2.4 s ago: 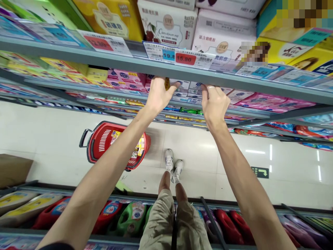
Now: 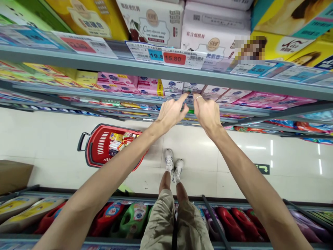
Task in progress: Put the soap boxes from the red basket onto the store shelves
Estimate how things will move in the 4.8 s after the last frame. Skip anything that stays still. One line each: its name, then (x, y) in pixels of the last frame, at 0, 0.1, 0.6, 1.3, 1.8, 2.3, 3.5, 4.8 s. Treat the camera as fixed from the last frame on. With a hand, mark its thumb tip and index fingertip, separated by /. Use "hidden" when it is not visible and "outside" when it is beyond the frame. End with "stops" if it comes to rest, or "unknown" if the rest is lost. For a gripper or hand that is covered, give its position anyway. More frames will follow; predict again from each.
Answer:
left hand: (184, 105)/(187, 93) (184, 106)/(186, 93) (181, 108)/(185, 93) (183, 104)/(186, 94) (182, 97)/(185, 96) (186, 96)/(188, 93) (185, 99)/(183, 98) (167, 82)/(167, 89)
right hand: (195, 99)/(195, 94) (194, 102)/(195, 95) (194, 104)/(195, 96) (198, 104)/(198, 98) (202, 99)/(200, 96) (200, 99)/(198, 96) (199, 103)/(198, 100) (201, 86)/(198, 95)

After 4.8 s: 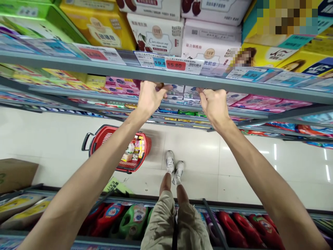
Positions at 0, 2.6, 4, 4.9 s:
left hand: (169, 86)/(169, 91) (95, 205)/(107, 209) unknown
right hand: (201, 90)/(198, 97) (134, 148)/(135, 140) unknown

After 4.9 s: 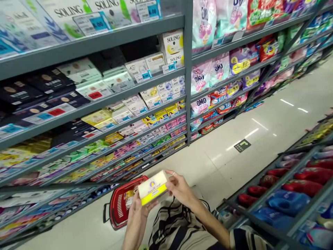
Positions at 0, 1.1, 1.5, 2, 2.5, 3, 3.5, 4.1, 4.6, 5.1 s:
cream and yellow soap box: (153, 188) (175, 142) (180, 131) (181, 148) (186, 150) (186, 145) (186, 144) (183, 140) stops
left hand: (139, 196)/(143, 186) (163, 144)/(167, 142) (176, 137)/(169, 132) (179, 150)/(176, 148) (185, 152)/(182, 151) (185, 146)/(183, 145) (184, 144)/(182, 143) (183, 143)/(179, 140) stops
right hand: (165, 184)/(163, 173) (182, 137)/(182, 135) (188, 132)/(183, 123) (185, 149)/(184, 144) (189, 151)/(189, 147) (188, 143)/(188, 142) (188, 144)/(187, 143) (185, 140)/(185, 136) stops

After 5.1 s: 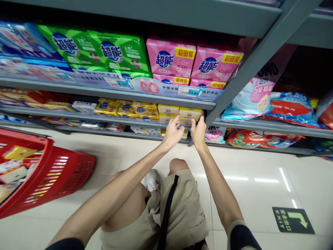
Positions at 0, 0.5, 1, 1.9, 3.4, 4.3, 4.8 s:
left hand: (183, 128)/(181, 114) (183, 128)/(180, 114) (174, 126)/(175, 126) (171, 124)/(172, 126) (157, 111)/(162, 113) (169, 116)/(168, 116) (169, 115)/(169, 116)
right hand: (194, 119)/(198, 110) (194, 120)/(200, 109) (189, 130)/(188, 126) (185, 126)/(184, 125) (177, 113)/(178, 115) (184, 115)/(189, 116) (184, 116)/(189, 116)

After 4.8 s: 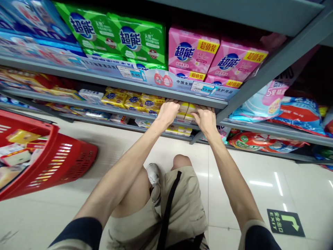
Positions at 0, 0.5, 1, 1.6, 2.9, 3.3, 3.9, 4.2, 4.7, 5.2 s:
red shopping basket: (36, 154) (36, 154) (36, 154) (36, 154) hidden hidden (50, 197) stops
right hand: (192, 114)/(196, 114) (192, 114)/(196, 116) (192, 114)/(195, 115) (192, 147)/(189, 137) (182, 164)/(177, 160) (176, 162)/(171, 159) (182, 160)/(177, 154) (197, 135)/(202, 125) (199, 127)/(204, 118) (198, 124)/(207, 116)

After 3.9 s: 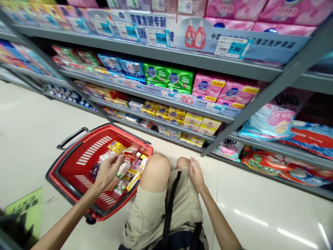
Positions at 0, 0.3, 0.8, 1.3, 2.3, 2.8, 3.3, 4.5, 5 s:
left hand: (131, 150)/(133, 153) (193, 135)/(196, 130) (207, 127)/(208, 120) (208, 127)/(211, 119) unknown
right hand: (192, 163)/(189, 157) (208, 143)/(213, 136) (210, 137)/(216, 130) (210, 134)/(219, 129) (213, 131)/(220, 126) (214, 131)/(220, 126) (214, 128)/(219, 127) (199, 161)/(204, 153) (191, 166)/(190, 163)

